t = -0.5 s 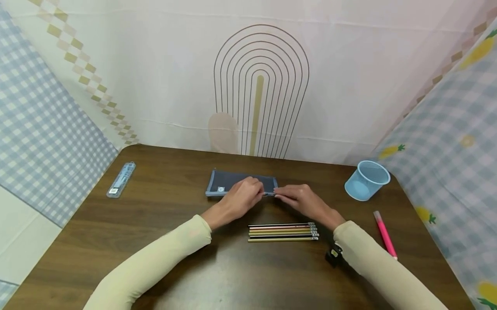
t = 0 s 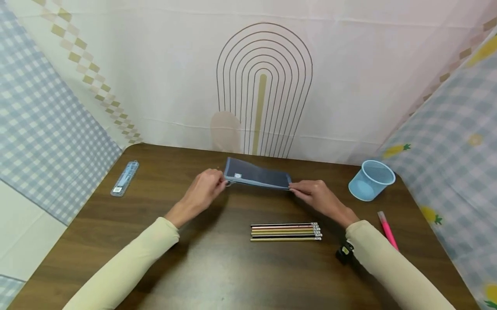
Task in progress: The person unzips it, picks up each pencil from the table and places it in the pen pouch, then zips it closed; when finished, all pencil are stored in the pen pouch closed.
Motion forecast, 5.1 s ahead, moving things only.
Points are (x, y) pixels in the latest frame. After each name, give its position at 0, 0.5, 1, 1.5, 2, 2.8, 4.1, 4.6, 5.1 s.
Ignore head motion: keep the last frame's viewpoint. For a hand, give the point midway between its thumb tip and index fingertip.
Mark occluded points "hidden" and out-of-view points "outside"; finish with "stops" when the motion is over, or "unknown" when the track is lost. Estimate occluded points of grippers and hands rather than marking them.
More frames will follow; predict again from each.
black pencil: (284, 225) (284, 225) (284, 225) (284, 225) (284, 225) (281, 221) (258, 191) (259, 186) (259, 183)
left hand: (226, 182) (223, 189) (235, 193) (239, 185) (239, 182) (241, 183) (242, 188) (244, 188) (241, 185)
right hand: (293, 190) (288, 189) (288, 187) (286, 191) (287, 221) (288, 222) (263, 189) (260, 188) (275, 208)

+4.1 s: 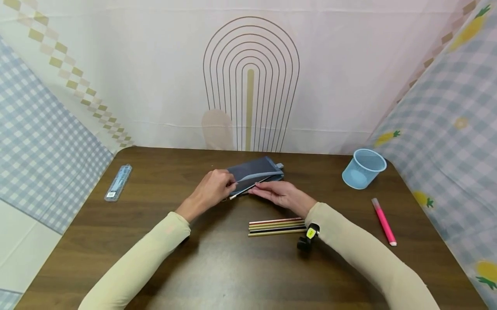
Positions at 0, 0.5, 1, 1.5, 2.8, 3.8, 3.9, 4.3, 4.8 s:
pink pencil: (282, 220) (282, 220) (282, 220) (282, 220) (271, 193) (256, 184) (254, 183) (255, 178) hidden
right hand: (258, 185) (254, 184) (270, 202) (284, 217) (273, 201) (261, 182) (259, 181) (257, 181) (266, 205)

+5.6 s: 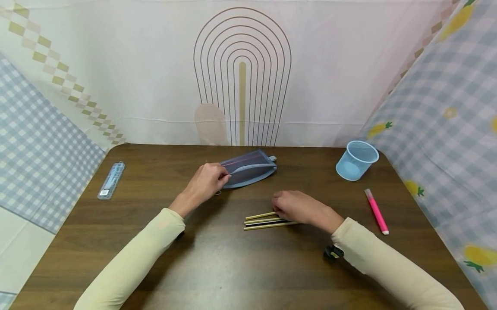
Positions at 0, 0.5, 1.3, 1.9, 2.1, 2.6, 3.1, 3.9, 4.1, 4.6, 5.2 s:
yellow pencil: (276, 214) (268, 193) (253, 184) (247, 175) (247, 175) hidden hidden hidden hidden hidden hidden
yellow pencil: (277, 220) (277, 220) (277, 220) (277, 220) (277, 220) (277, 220) (277, 220) (277, 220) (276, 218) (273, 209) (265, 208)
right hand: (280, 212) (270, 197) (258, 183) (250, 174) (249, 174) (254, 176) (264, 197) (282, 216) (282, 215) (280, 210) (267, 203)

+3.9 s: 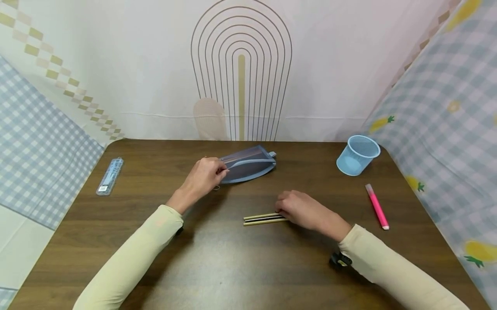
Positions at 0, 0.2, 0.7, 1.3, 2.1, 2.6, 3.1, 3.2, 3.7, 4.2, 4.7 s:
yellow pencil: (276, 214) (276, 214) (273, 205) (264, 205) (246, 174) hidden hidden hidden hidden hidden hidden
right hand: (282, 213) (282, 211) (280, 206) (267, 199) (248, 171) (249, 176) (261, 204) (267, 209) (279, 214) stops

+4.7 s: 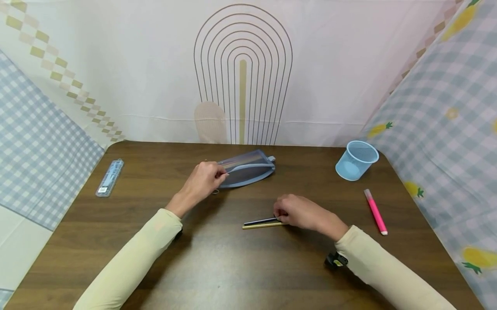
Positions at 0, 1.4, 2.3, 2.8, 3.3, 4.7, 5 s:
black pencil: (276, 220) (250, 187) hidden hidden hidden hidden hidden
yellow pencil: (276, 224) (276, 224) (276, 224) (276, 224) (278, 223) (251, 183) (245, 178)
right hand: (281, 219) (254, 185) (247, 177) (255, 186) (281, 226) (257, 180) (249, 175)

